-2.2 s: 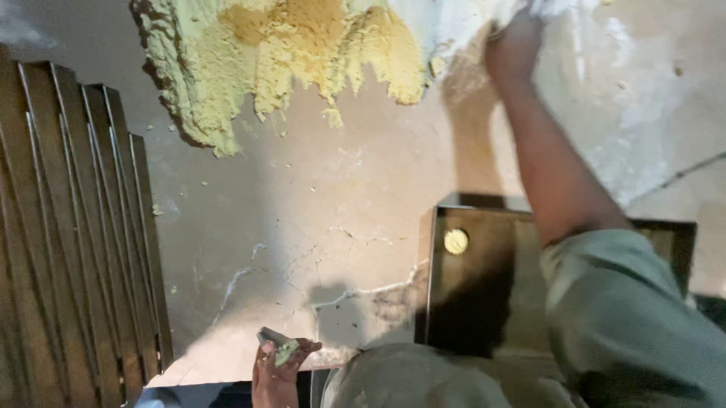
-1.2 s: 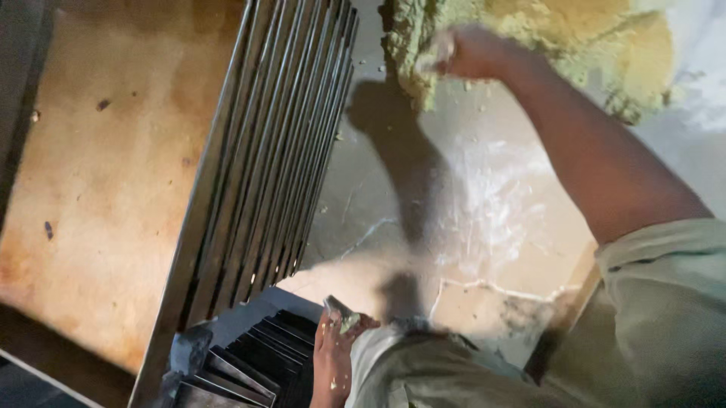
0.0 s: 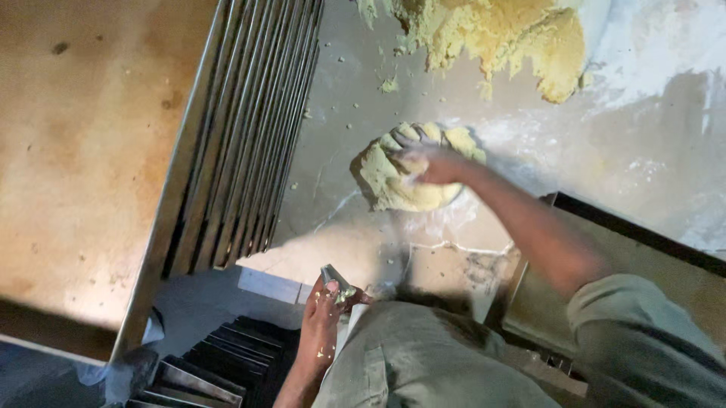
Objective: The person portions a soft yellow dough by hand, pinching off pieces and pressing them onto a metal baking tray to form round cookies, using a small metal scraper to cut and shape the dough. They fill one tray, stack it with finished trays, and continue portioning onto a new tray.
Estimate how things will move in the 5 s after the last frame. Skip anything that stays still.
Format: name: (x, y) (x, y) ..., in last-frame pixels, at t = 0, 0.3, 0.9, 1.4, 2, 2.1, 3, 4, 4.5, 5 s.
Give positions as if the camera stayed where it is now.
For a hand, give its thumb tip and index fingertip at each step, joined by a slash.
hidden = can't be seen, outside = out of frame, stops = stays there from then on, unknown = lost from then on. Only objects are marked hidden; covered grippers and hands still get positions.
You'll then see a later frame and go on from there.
small metal cone nozzle: (334, 278) (296, 316) (292, 312) (319, 321) (322, 300) (322, 296) (254, 325) (262, 313) (307, 292) (382, 259)
lump of yellow dough: (417, 170) (407, 167) (398, 161) (358, 85) (424, 150) (426, 148) (374, 171) (397, 216) (534, 172) (609, 110)
left hand: (332, 288)/(348, 283) (295, 319)/(315, 315) (295, 320)/(312, 304) (319, 323)/(331, 307) (322, 303)/(338, 295) (320, 302)/(333, 293) (251, 330)/(277, 314) (262, 316)/(284, 316) (306, 295)/(320, 300) (382, 262)/(391, 266)
right hand: (402, 174)/(394, 155) (433, 133)/(435, 101) (456, 159)/(483, 121) (327, 81)/(313, 24) (464, 134)/(460, 113) (466, 91)/(465, 58) (333, 220)/(322, 186) (331, 240)/(328, 206) (515, 161)/(580, 152) (652, 54)/(682, 59)

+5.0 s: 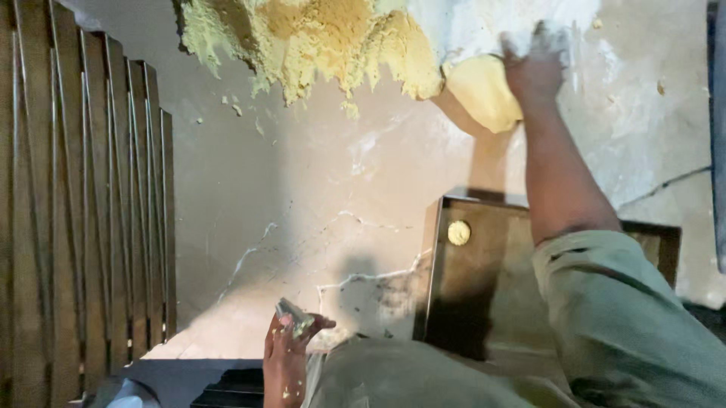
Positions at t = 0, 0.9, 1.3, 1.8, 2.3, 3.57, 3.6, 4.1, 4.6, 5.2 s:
small metal cone nozzle: (289, 312) (257, 297) (217, 234) (324, 300) (553, 332) (414, 285) (411, 283) (420, 309) (401, 332) (432, 289)
lump of yellow dough: (483, 91) (309, 198) (292, 207) (325, 365) (511, 388) (445, 355) (445, 352) (446, 384) (441, 394) (460, 371)
left hand: (286, 317)/(304, 313) (252, 300)/(272, 296) (210, 232)/(231, 208) (323, 350)/(355, 316) (569, 366)/(580, 349) (418, 293)/(443, 297) (416, 292)/(444, 298) (417, 315)/(451, 326) (413, 335)/(442, 340) (452, 314)/(481, 325)
right hand: (496, 30)/(528, 25) (296, 229)/(277, 198) (290, 153)/(256, 170) (385, 307)/(369, 280) (562, 361)/(551, 322) (451, 295)/(439, 278) (446, 283)/(437, 276) (456, 311)/(447, 299) (412, 330)/(420, 320) (500, 345)/(489, 294)

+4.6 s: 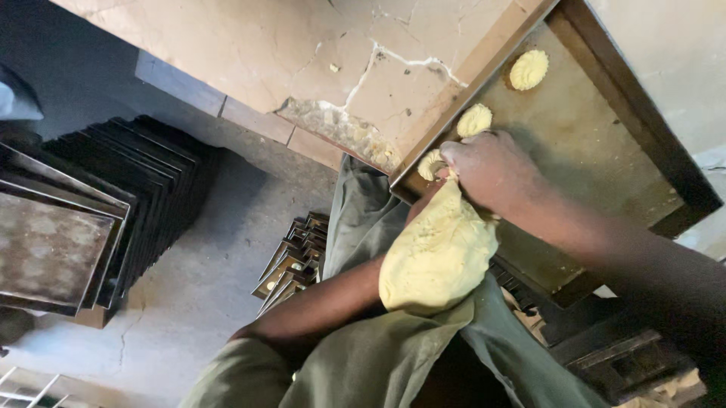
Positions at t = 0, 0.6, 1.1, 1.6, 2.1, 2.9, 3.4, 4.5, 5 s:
small metal cone nozzle: (440, 169) (513, 141) (579, 117) (551, 144) (511, 190) (560, 180) (587, 174) (535, 211) (503, 228)
lump of yellow dough: (438, 252) (488, 245) (541, 201) (514, 217) (475, 262) (477, 286) (534, 239) (499, 283) (482, 304)
left hand: (454, 180)/(489, 204) (526, 182)/(552, 210) (577, 138)/(604, 161) (548, 173)/(576, 188) (501, 198)/(512, 222) (519, 228)/(533, 228) (588, 180)/(596, 197) (529, 226)/(542, 251) (506, 237)/(530, 259)
right hand: (447, 175)/(462, 169) (556, 240)/(578, 182) (586, 153)/(579, 135) (557, 199)/(547, 180) (521, 235)/(514, 205) (535, 269)/(537, 238) (595, 227)/(599, 211) (551, 233)/(546, 215) (509, 232)/(511, 225)

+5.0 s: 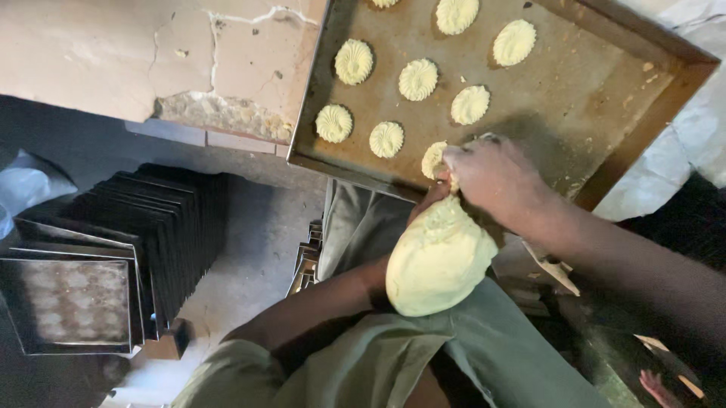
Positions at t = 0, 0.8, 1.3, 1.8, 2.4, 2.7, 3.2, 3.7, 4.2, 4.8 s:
small metal cone nozzle: (444, 171) (551, 134) (563, 89) (529, 138) (500, 181) (489, 182) (548, 156) (615, 126) (600, 131) (557, 182)
lump of yellow dough: (439, 260) (507, 212) (556, 184) (525, 222) (485, 252) (487, 264) (501, 257) (583, 207) (578, 216) (540, 260)
left hand: (448, 181)/(483, 197) (544, 139)/(573, 165) (559, 132)/(593, 158) (525, 173)/(557, 198) (501, 190)/(534, 209) (495, 207)/(528, 225) (546, 181)/(576, 200) (624, 131)/(650, 160) (608, 134)/(641, 171) (557, 184)/(595, 207)
right hand: (464, 175)/(465, 167) (572, 174)/(571, 150) (581, 111)/(585, 99) (541, 159)/(539, 147) (519, 219)/(526, 202) (499, 185)/(501, 183) (541, 251)/(532, 213) (631, 171)/(635, 154) (618, 162)/(612, 143) (579, 191)/(575, 185)

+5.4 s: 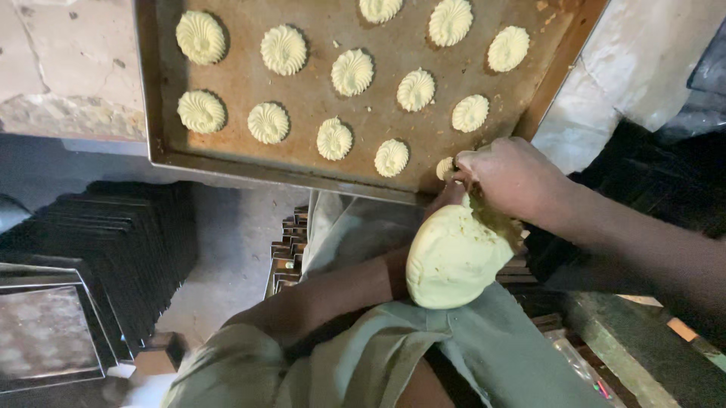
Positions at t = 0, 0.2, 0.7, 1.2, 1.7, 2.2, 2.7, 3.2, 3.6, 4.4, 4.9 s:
small metal cone nozzle: (456, 175) (450, 177) (534, 130) (704, 174) (388, 149) (372, 84) (429, 117) (401, 148) (324, 116) (373, 256) (392, 288)
lump of yellow dough: (456, 256) (452, 259) (486, 231) (583, 273) (284, 215) (273, 179) (341, 192) (324, 227) (218, 179) (307, 261) (346, 306)
metal baking tray: (357, 68) (357, 68) (357, 68) (357, 68) (357, 68) (357, 68) (357, 68) (357, 68) (340, 67) outside outside
left hand: (477, 172)/(514, 183) (471, 181)/(509, 193) (538, 140)/(594, 162) (714, 222)/outside (360, 160)/(377, 175) (361, 128)/(381, 135) (417, 143)/(428, 146) (411, 192)/(419, 184) (325, 149)/(342, 160) (359, 272)/(350, 275) (386, 296)/(373, 297)
right hand: (472, 177)/(474, 173) (475, 180)/(478, 177) (570, 264)/(585, 193) (646, 217)/(701, 195) (355, 214)/(342, 42) (405, 135)/(413, 93) (455, 96)/(434, 47) (492, 124)/(510, 74) (456, 170)/(462, 171) (285, 384)/(296, 379) (366, 344)/(372, 329)

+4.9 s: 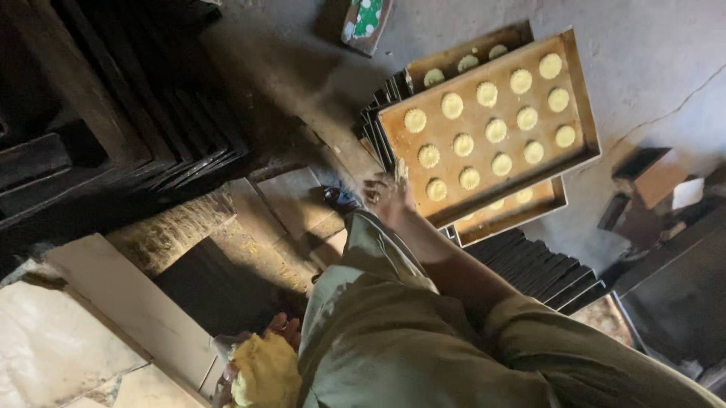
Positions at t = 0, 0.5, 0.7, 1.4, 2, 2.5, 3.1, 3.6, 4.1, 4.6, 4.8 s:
small metal cone nozzle: (227, 346) (244, 352) outside outside outside outside outside outside outside outside outside
lump of yellow dough: (265, 371) outside outside outside outside outside outside outside outside outside outside
metal baking tray: (490, 130) (443, 137) (443, 137) hidden hidden hidden hidden hidden hidden hidden hidden
metal baking tray: hidden hidden hidden outside outside outside (141, 406) (173, 396) outside stops
left hand: (250, 319)/(275, 303) (246, 362)/(269, 334) outside/(231, 388) outside outside outside outside outside outside outside outside
right hand: (392, 159)/(370, 168) (296, 310)/(229, 308) (248, 359)/(193, 390) outside unknown

